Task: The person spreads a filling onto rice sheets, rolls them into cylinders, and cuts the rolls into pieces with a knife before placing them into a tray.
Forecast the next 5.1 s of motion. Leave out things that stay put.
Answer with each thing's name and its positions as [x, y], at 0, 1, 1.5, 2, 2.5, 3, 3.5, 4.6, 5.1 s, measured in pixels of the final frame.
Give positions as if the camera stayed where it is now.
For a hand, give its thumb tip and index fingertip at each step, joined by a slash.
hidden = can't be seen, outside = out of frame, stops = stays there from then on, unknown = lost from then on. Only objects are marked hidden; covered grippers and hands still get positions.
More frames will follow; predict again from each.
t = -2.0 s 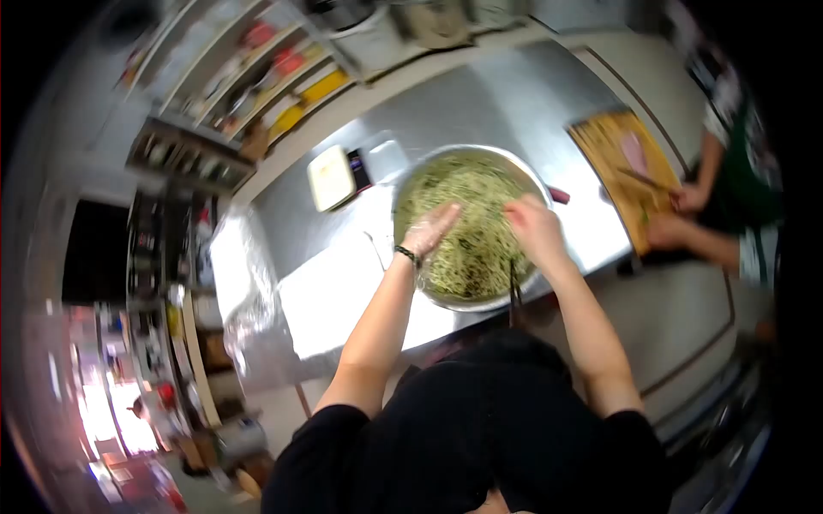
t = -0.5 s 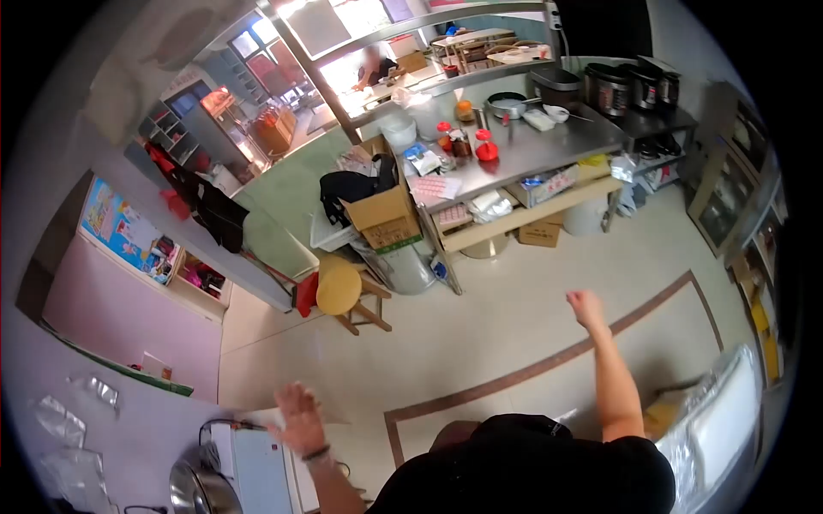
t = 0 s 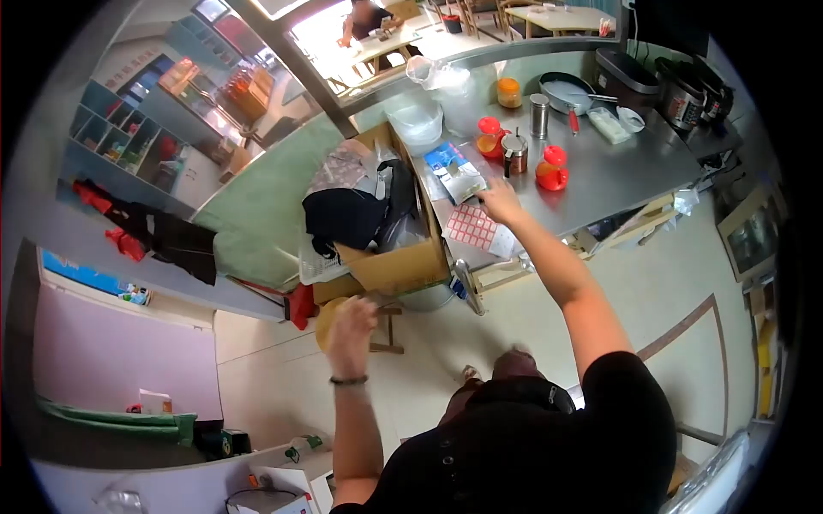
clear plastic glove: hidden hidden [441, 143] [355, 235] outside outside hidden hidden hidden
blue and white glove packet: [454, 172] [457, 136] [442, 135] hidden hidden hidden hidden hidden hidden
left hand: [338, 314]/[353, 297] [475, 199]/[467, 194] [469, 193]/[462, 193] [314, 365]/[330, 347] outside unknown
right hand: [484, 208]/[477, 194] [455, 175]/[450, 170] [437, 123]/[430, 130] [324, 252]/[319, 268] outside unknown

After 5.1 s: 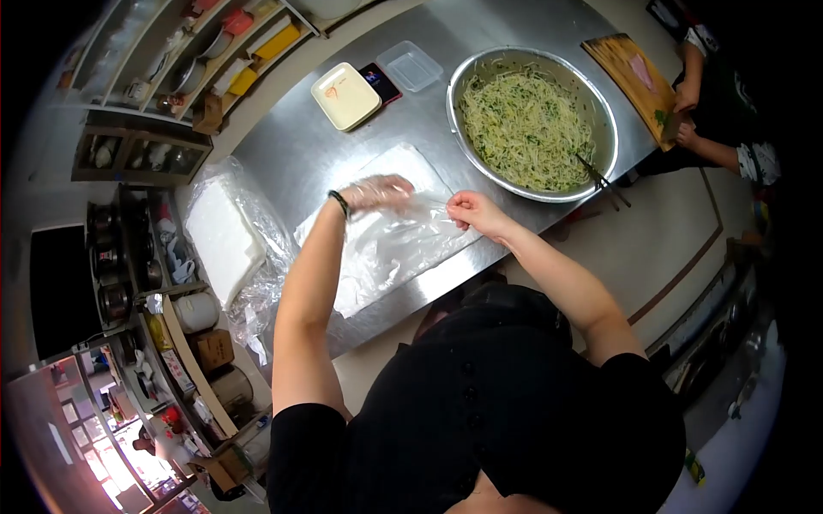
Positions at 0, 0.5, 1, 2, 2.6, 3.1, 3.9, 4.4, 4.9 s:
clear plastic glove: [414, 229] [456, 231] [463, 234] [461, 234] [461, 229] [462, 222] [470, 212] [456, 162] [463, 158]
left hand: [408, 200]/[409, 191] [458, 217]/[455, 211] [459, 220]/[461, 223] [453, 229]/[455, 235] [440, 224]/[440, 226] [476, 249]/[473, 249] [470, 235]/[470, 234] [459, 198]/[462, 195] [491, 190]/[493, 190]
right hand: [444, 211]/[445, 214] [464, 203]/[465, 216] [467, 221]/[467, 229] [471, 233]/[474, 232] [492, 224]/[492, 223] [465, 224]/[456, 218] [470, 197]/[464, 203] [452, 161]/[447, 148] [495, 128]/[451, 140]

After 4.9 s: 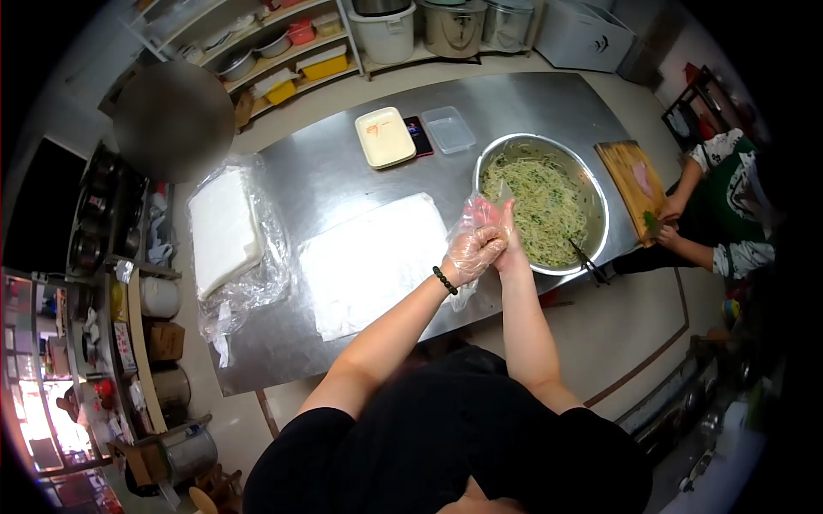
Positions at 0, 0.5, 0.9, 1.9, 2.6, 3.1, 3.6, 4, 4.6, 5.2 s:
cleaver with red handle: hidden hidden hidden hidden [603, 196] [542, 196] [438, 203] [370, 230] [368, 216] [327, 324]
clear plastic glove: [484, 216] [521, 213] [531, 209] hidden hidden hidden hidden hidden hidden hidden
left hand: [502, 245]/[502, 246] [548, 249]/[547, 252] [556, 247]/[553, 250] [576, 245]/[573, 249] [503, 250]/[499, 238] [319, 351]/[320, 354] [306, 250]/[296, 249] [296, 242]/[298, 245] [285, 239]/[289, 242] [296, 204]/[300, 205]
right hand: [514, 198]/[474, 200] [564, 198]/[522, 183] [559, 192]/[522, 178] [581, 207]/[548, 194] [615, 170]/[612, 156] [605, 180]/[603, 169] [448, 231]/[453, 226] [374, 254]/[381, 246] [371, 243]/[380, 238] [326, 341]/[334, 343]

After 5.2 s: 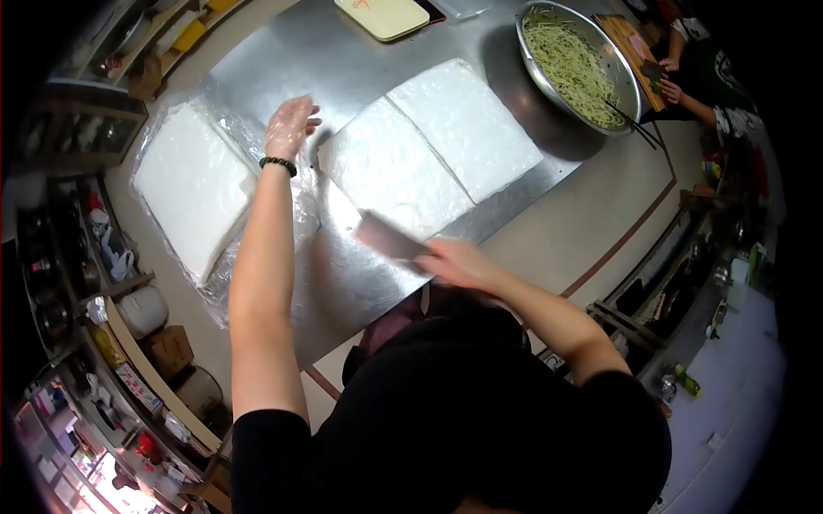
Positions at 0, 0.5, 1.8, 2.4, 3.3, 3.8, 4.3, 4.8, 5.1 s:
cleaver with red handle: [396, 242] [316, 260] stops
handful of bean sprout filling: hidden hidden [584, 73] [445, 107] [457, 105] [456, 107] [467, 115] stops
left hand: [310, 98]/[308, 101] [360, 132]/[359, 141] [404, 175]/[399, 179] [420, 130]/[416, 128] [481, 140]/[477, 129] [483, 122]/[477, 106] [488, 167]/[486, 151] [396, 97]/[390, 93] [396, 96]/[389, 96]
right hand: [423, 262]/[427, 260] [487, 151]/[483, 151] [586, 77]/[579, 63] [467, 103]/[455, 98] [497, 129]/[485, 123] [518, 147]/[509, 145] [518, 133]/[511, 125] [601, 69]/[591, 60] [542, 123]/[534, 112]

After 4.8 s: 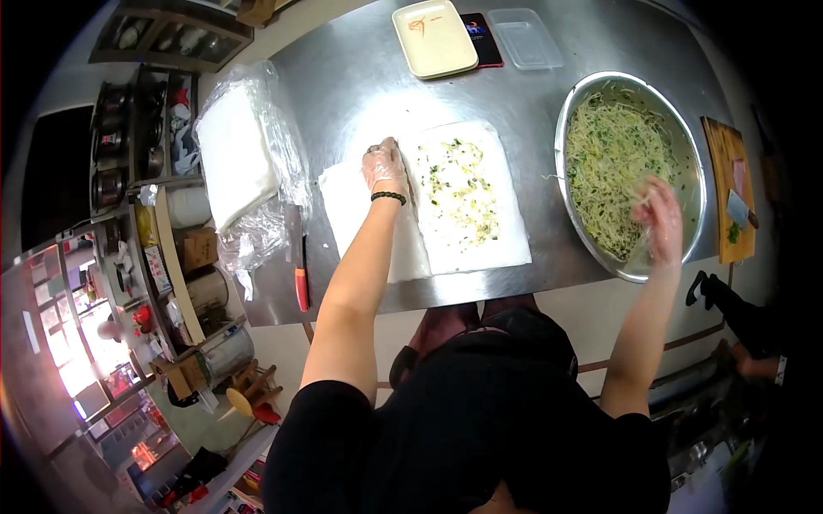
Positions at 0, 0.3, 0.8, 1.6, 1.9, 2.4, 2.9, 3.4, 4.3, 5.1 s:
left hand: [397, 149]/[396, 142] [403, 146]/[401, 142] [396, 145]/[393, 144] [407, 162]/[393, 156] [400, 149]/[392, 148] [401, 145]/[397, 144] [406, 150]/[401, 150] [407, 144]/[399, 146] [412, 147]/[409, 138] [416, 145]/[410, 145]
right hand: [640, 199]/[637, 181] [533, 231]/[527, 216] [536, 211]/[526, 200] [540, 208]/[534, 196] [541, 210]/[536, 197] [541, 213]/[534, 200] [537, 207]/[535, 194] [530, 203]/[527, 191] [532, 201]/[528, 191] [524, 197]/[521, 187]

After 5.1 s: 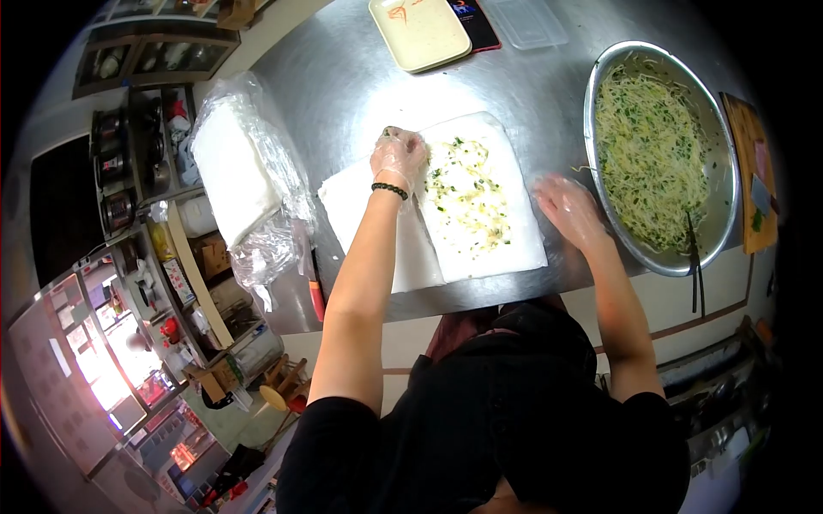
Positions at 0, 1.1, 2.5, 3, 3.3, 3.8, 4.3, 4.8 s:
white rice sheet: [477, 197] [467, 204] [476, 226] [479, 224] [482, 224] stops
left hand: [419, 144]/[413, 143] [410, 155]/[413, 146] [413, 179]/[410, 162] [421, 173]/[420, 167] [423, 205]/[424, 205] [432, 181]/[409, 174] [419, 168]/[408, 169] [442, 235]/[443, 230]
right hand: [543, 195]/[540, 183] [434, 147]/[431, 146] [493, 188]/[489, 177] [502, 184]/[501, 175] [508, 183]/[507, 177] stops

